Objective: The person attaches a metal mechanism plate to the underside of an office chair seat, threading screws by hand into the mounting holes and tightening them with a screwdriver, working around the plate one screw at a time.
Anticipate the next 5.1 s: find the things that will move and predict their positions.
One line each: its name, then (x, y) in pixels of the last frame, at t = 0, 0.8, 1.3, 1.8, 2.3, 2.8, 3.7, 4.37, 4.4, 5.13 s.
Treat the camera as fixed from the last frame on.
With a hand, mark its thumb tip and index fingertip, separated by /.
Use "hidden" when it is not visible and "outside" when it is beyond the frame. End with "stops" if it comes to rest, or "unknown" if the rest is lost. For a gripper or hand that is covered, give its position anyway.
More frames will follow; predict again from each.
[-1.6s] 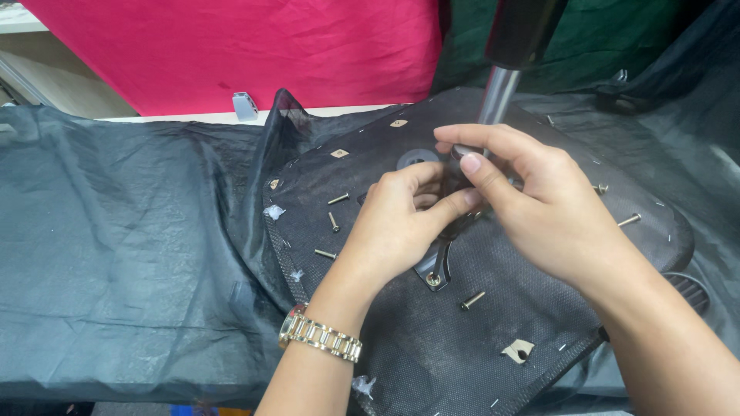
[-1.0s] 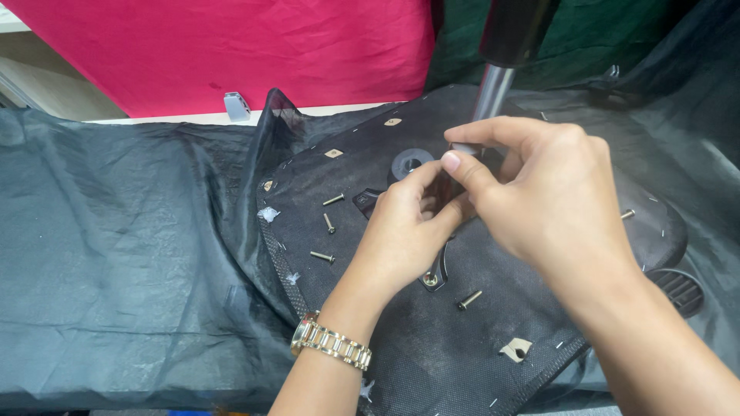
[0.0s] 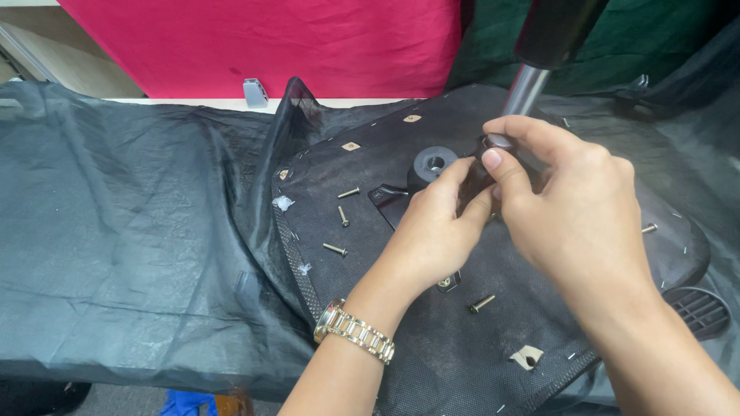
black and red screwdriver: (481, 179) (482, 180) (487, 185) (488, 189) (485, 192) (489, 197) (495, 203) (554, 173) (546, 176) (438, 174)
black chair mechanism plate with knob, lever and gas cylinder: (453, 217) (453, 217) (453, 217) (453, 217) (453, 217) (453, 217) (453, 217) (453, 217) (453, 217) (433, 217)
left hand: (494, 193)/(490, 174) (499, 201)/(502, 191) (504, 204)/(503, 199) (505, 216)/(508, 200) (497, 219)/(501, 205) (489, 231)/(489, 200) (488, 239)/(488, 218) (379, 226)/(378, 211) (377, 228)/(376, 213) (395, 255)/(385, 209)
right hand: (492, 160)/(496, 129) (490, 163)/(490, 139) (496, 180)/(473, 149) (496, 165)/(503, 140) (492, 185)/(486, 138) (501, 177)/(524, 138) (501, 183)/(515, 157) (525, 149)/(564, 125) (513, 153)/(551, 128) (406, 193)/(441, 134)

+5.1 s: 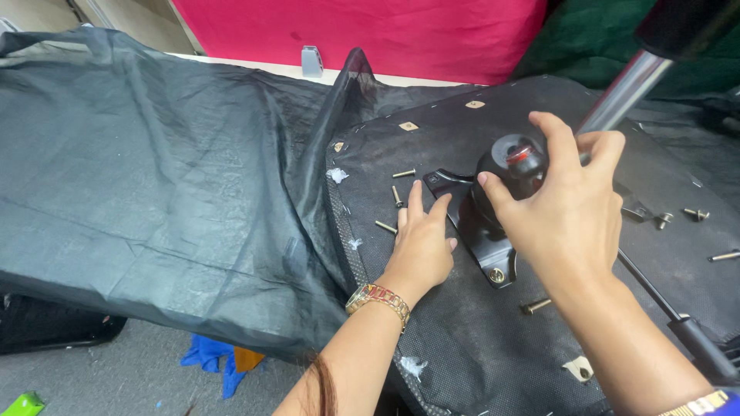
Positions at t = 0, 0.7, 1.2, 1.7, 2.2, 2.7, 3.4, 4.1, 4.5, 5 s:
black and red screwdriver: (526, 165) (522, 176) (530, 177) (538, 167) (540, 165) (539, 179) (601, 218) (464, 259) (462, 253) (462, 249)
long silver screw: (397, 196) (397, 196) (397, 196) (397, 196) (397, 196) (397, 196) (397, 196) (397, 196) (412, 188) (416, 183)
left hand: (452, 246)/(446, 197) (454, 254)/(427, 154) (453, 252)/(436, 143) (452, 245)/(437, 140) (451, 243)/(434, 142) (454, 241)/(436, 165) (412, 197)/(409, 174) (384, 200)/(384, 189) (402, 186)/(409, 171) (412, 174)/(420, 163)
right hand: (486, 182)/(536, 123) (474, 185)/(525, 127) (477, 180)/(519, 132) (480, 181)/(518, 135) (481, 185)/(520, 136) (492, 195)/(533, 134) (551, 206)/(565, 198) (397, 239)/(424, 232) (401, 229)/(415, 221) (399, 236)/(412, 222)

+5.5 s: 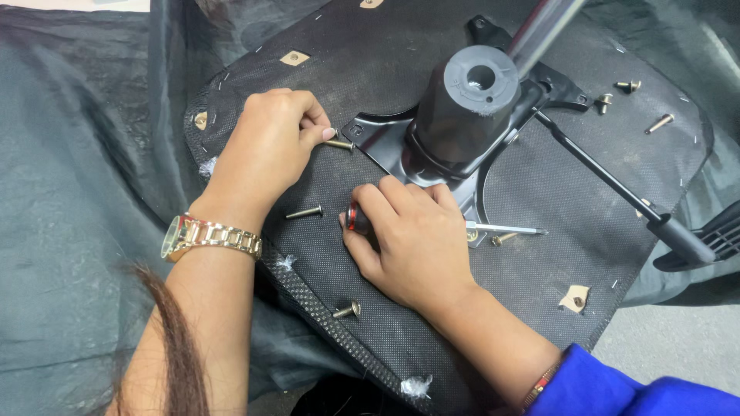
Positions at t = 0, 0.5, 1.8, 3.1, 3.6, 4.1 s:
black and red screwdriver: (434, 223) (435, 224) (434, 221) (459, 201) stops
long silver screw: (327, 131) (327, 135) (348, 121) hidden (311, 137) (311, 137)
left hand: (332, 130)/(322, 124) (329, 142)/(332, 124) (352, 126)/(355, 112) (322, 117)/(304, 100) (656, 167)/(673, 143) (563, 141)/(558, 101)
right hand: (349, 231)/(362, 210) (351, 232)/(363, 211) (348, 223)/(363, 207) (366, 232)/(373, 207) (611, 100)/(631, 60) (565, 120)/(556, 92)

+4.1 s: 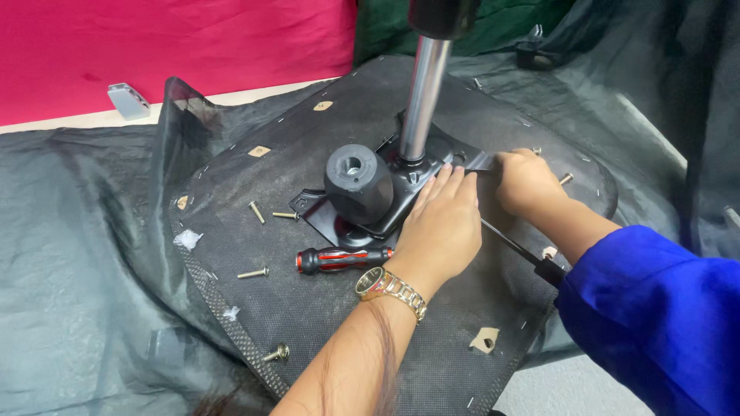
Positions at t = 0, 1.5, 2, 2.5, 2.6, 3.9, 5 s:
black and red screwdriver: (361, 258) (361, 258) (361, 258) (361, 258) (361, 258) (349, 270) (251, 104)
short screw with washer head: hidden (289, 255) (249, 228) (290, 192) (293, 196) (288, 204) (285, 200)
left hand: (472, 207)/(468, 174) (289, 262)/(296, 255) (249, 233)/(253, 225) (283, 192)/(288, 191) (285, 194)/(291, 194) (289, 208)/(284, 193) (287, 207)/(286, 201)
right hand: (506, 185)/(496, 162) (291, 266)/(292, 252) (251, 304)/(227, 293) (236, 316)/(220, 309) (238, 316)/(222, 308) (328, 289)/(314, 255) (244, 83)/(247, 12)

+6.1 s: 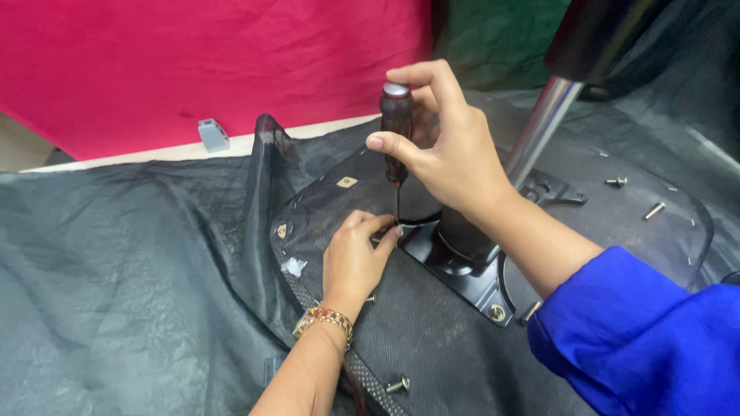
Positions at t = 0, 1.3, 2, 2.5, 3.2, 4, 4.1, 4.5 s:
black and red screwdriver: (397, 150) (396, 155) (393, 158) (393, 154) (389, 157) (592, 184) (599, 201) (600, 251)
left hand: (399, 229)/(393, 222) (399, 231)/(394, 226) (400, 232)/(394, 225) (400, 232)/(395, 226) (402, 231)/(393, 231) (398, 230)/(391, 226) (399, 229)/(391, 223) (396, 211)/(394, 211)
right hand: (371, 135)/(399, 75) (384, 139)/(395, 80) (386, 135)/(406, 82) (386, 129)/(403, 80) (381, 138)/(391, 82) (656, 169)/(720, 132) (666, 197)/(727, 159) (658, 233)/(645, 226)

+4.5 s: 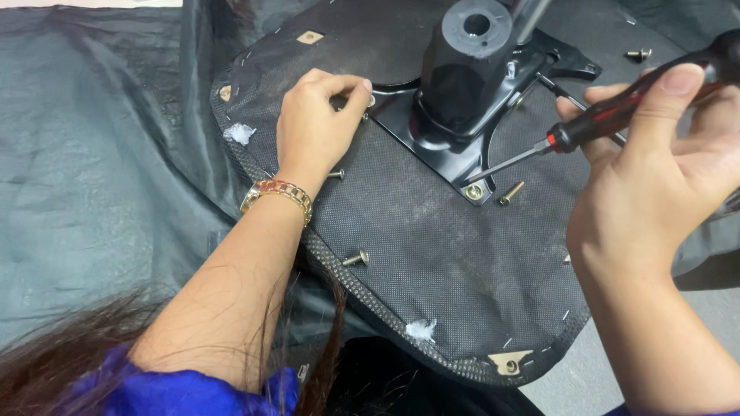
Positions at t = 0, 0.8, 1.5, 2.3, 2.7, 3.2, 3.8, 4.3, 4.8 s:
black and red screwdriver: (601, 120) (526, 100) (553, 117) (570, 100) (534, 82) (519, 98) (556, 82) (631, 51) (547, 92)
black chair mechanism plate with knob, lever and gas cylinder: (471, 98) (471, 98) (471, 98) (471, 98) (471, 98) (471, 98) (471, 98) (471, 98) (464, 113)
left hand: (365, 89)/(363, 91) (497, 185)/(493, 175) (505, 194)/(489, 182) (501, 191)/(481, 183) (502, 195)/(477, 190) (486, 188)/(484, 169) (423, 134)/(432, 122) (314, 117)/(323, 92) (314, 133)/(340, 78)
right hand: (681, 86)/(661, 84) (569, 40)/(616, 17) outside/(638, 9) outside outside (536, 23)/outside outside outside (424, 110)/(435, 29)

